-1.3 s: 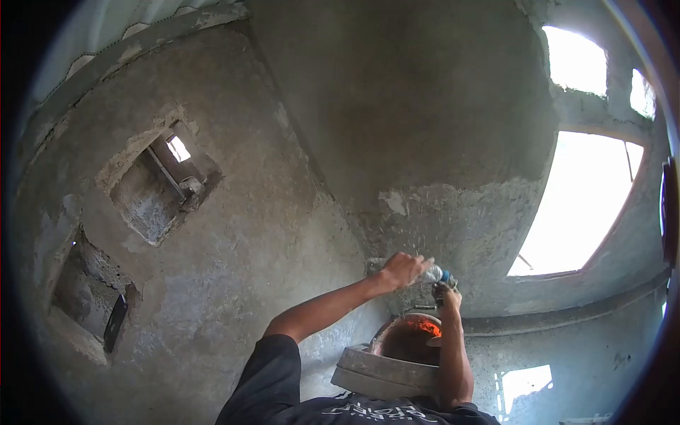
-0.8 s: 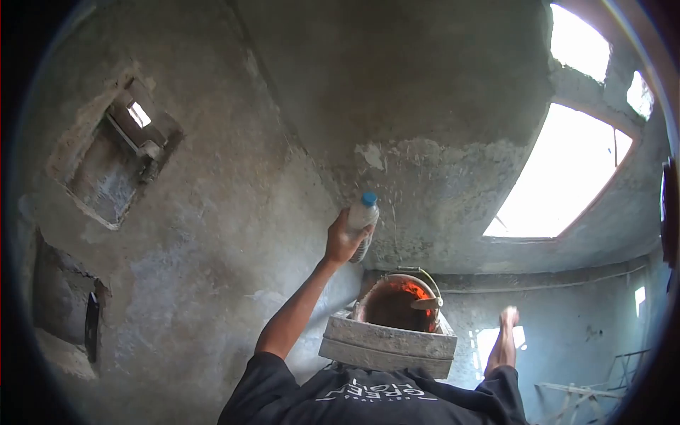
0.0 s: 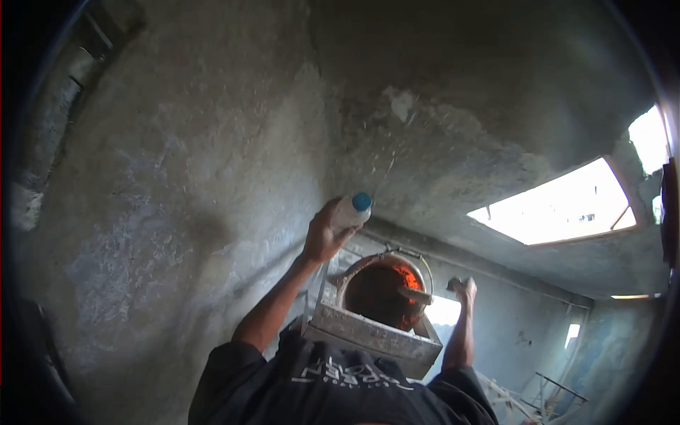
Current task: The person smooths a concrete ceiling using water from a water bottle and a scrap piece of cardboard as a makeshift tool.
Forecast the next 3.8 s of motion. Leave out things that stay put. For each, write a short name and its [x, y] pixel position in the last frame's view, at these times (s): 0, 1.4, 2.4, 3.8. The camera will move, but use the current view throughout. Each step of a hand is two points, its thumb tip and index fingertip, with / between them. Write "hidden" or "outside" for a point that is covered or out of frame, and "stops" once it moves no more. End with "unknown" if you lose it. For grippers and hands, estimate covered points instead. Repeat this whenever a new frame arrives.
clear plastic water bottle with blue cap: [348, 214] [323, 209] stops
scrap of brown cardboard: [457, 286] [375, 76] [371, 83] [359, 96]
left hand: [358, 225]/[344, 199] [329, 219]/[319, 191] stops
right hand: [455, 279]/[462, 284] [384, 89]/[367, 76] [378, 94]/[366, 82] [367, 106]/[350, 100]

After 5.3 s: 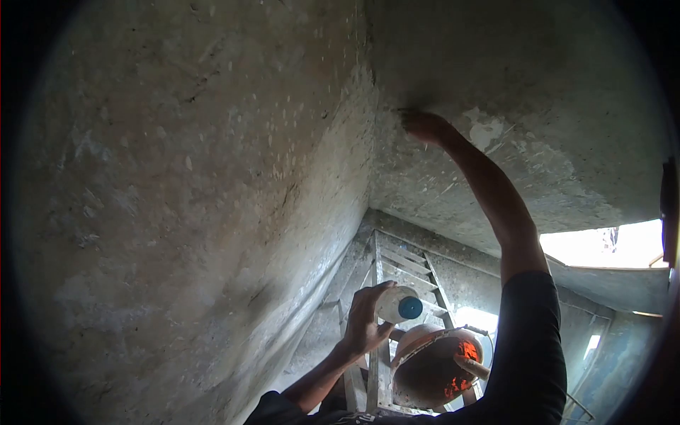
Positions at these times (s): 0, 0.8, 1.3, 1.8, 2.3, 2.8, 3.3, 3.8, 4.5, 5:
clear plastic water bottle with blue cap: [396, 305] [397, 306] [398, 308] [402, 306] [406, 308] [403, 306] [394, 306] [395, 298] [376, 299] [382, 301]
scrap of brown cardboard: [411, 117] [448, 58] [442, 79] [428, 132] [437, 74] [439, 69] [473, 136] [463, 211] [437, 84] [419, 90]
left hand: [396, 316]/[389, 283] [397, 317]/[391, 286] [398, 318]/[392, 285] [399, 317]/[396, 284] [402, 318]/[399, 284] [401, 318]/[396, 283] [395, 313]/[388, 284] [395, 306]/[386, 277] [384, 310]/[369, 278] [389, 307]/[376, 279]
right hand: [415, 121]/[398, 109] [452, 87]/[435, 64] [451, 103]/[432, 83] [434, 150]/[422, 138] [445, 101]/[428, 83] [449, 93]/[433, 73] [499, 141]/[487, 130] [460, 210]/[457, 206] [436, 85]/[442, 72] [418, 95]/[415, 79]

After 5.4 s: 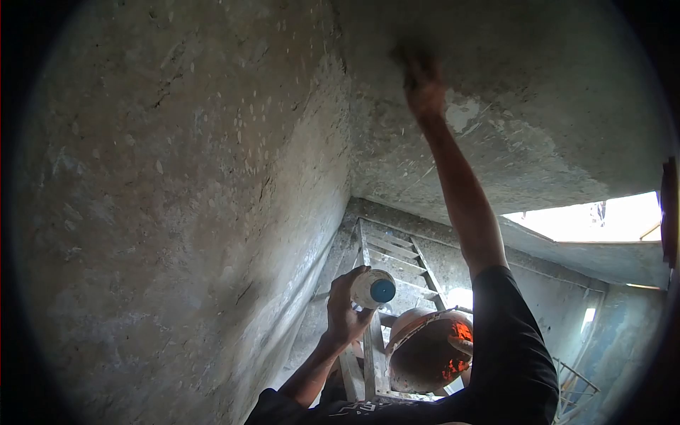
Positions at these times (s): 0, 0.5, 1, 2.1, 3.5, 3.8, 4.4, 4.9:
clear plastic water bottle with blue cap: [371, 289] [366, 311] [409, 376] [382, 361] [348, 341] [318, 330] [312, 328] [337, 330]
scrap of brown cardboard: [410, 56] [485, 219] [516, 333] [461, 318] [410, 303] [400, 298] [393, 288] [450, 260]
left hand: [378, 297]/[362, 269] [382, 320]/[359, 290] [424, 376]/[400, 356] [407, 362]/[404, 337] [374, 340]/[361, 313] [344, 327]/[339, 307] [330, 321]/[343, 306] [364, 338]/[341, 309]
right hand: [403, 73]/[403, 55] [496, 202]/[477, 198] [517, 329]/[515, 332] [462, 310]/[451, 300] [395, 297]/[392, 294] [391, 281]/[385, 284] [393, 266]/[382, 276] [448, 262]/[439, 241]

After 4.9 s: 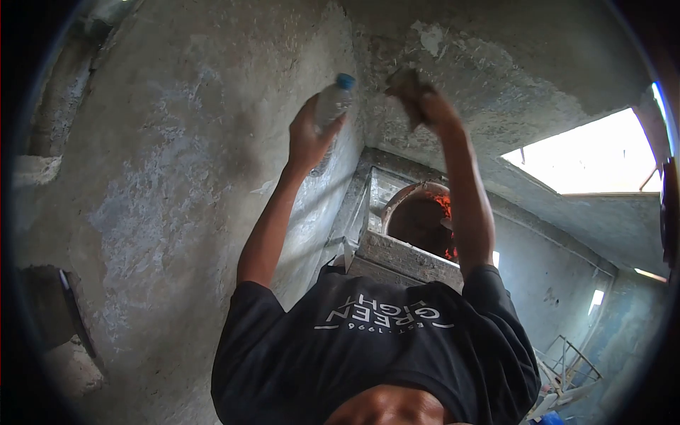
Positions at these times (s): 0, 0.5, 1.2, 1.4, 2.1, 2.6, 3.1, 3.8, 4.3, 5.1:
clear plastic water bottle with blue cap: [329, 115] [321, 138] [331, 144] [331, 146] [333, 150] [336, 144] [337, 145] [339, 143] [343, 143] [336, 145]
scrap of brown cardboard: [408, 93] [498, 188] [388, 3] [395, 30] [405, 15] [388, 41] [395, 43] [384, 46] [413, 38] outside
left hand: [347, 121]/[332, 100] [332, 145]/[312, 123] [339, 152]/[322, 131] [339, 155]/[321, 134] [341, 158]/[325, 139] [343, 152]/[327, 133] [345, 153]/[329, 133] [347, 151]/[332, 132] [351, 152]/[335, 130] [345, 152]/[329, 133]
right hand: [403, 88]/[400, 85] [485, 180]/[492, 179] [393, 15]/[383, 6] [401, 38]/[388, 31] [413, 25]/[397, 16] [396, 47]/[381, 40] [399, 44]/[386, 37] [393, 49]/[379, 43] [411, 39]/[409, 36] [383, 10]/outside

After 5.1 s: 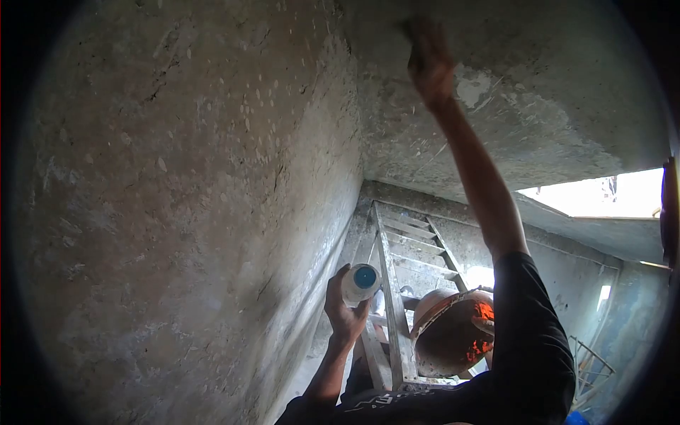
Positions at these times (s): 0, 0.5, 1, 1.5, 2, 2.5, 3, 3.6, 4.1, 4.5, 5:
clear plastic water bottle with blue cap: [359, 284] [358, 283] [360, 284] [363, 283] [367, 281] [373, 279] [382, 280] [377, 282] [359, 290] [372, 287] [372, 281]
scrap of brown cardboard: [419, 32] [406, 92] [421, 62] [481, 11] [483, 56] [452, 63] [487, 14] [464, 24] [514, 52] [482, 128] [518, 12]
left hand: [370, 289]/[347, 269] [371, 288]/[347, 268] [373, 289]/[350, 268] [376, 290]/[353, 269] [381, 287]/[359, 264] [386, 285]/[365, 262] [394, 287]/[375, 263] [389, 286]/[367, 263] [373, 293]/[346, 273] [387, 290]/[364, 267] [386, 287]/[364, 266]
right hand: [418, 49]/[402, 27] [407, 99]/[398, 89] [427, 79]/[411, 60] [470, 26]/outside [488, 68]/[477, 47] [456, 82]/[444, 62] [487, 39]/[471, 13] [472, 55]/[454, 28] [525, 79]/[515, 56] [492, 127]/[484, 115] [506, 32]/[519, 11]

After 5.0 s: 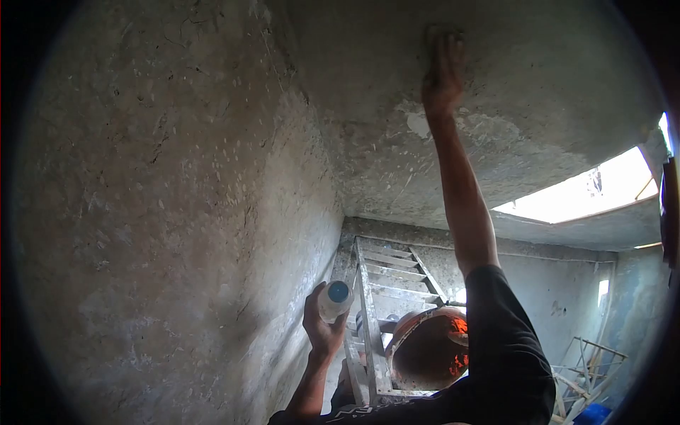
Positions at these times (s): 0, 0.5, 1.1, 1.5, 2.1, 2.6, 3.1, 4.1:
clear plastic water bottle with blue cap: [334, 301] [341, 299] [335, 304] [357, 308] [375, 334] [406, 336] [408, 365] [355, 284]
scrap of brown cardboard: [443, 41] [396, 49] [405, 119] [422, 229] [430, 291] [466, 297] [477, 360] [455, 111]
left hand: [348, 306]/[324, 287] [356, 305]/[332, 285] [346, 308]/[322, 289] [370, 322]/[344, 288] [396, 343]/[391, 312] [422, 340]/[435, 303] [433, 352]/[418, 326] [372, 289]/[340, 270]
right hand: [435, 64]/[442, 41] [409, 78]/[384, 52] [422, 123]/[393, 110] [428, 230]/[423, 222] [433, 286]/[426, 278] [473, 287]/[464, 283] [491, 351]/[485, 351] [454, 111]/[447, 99]

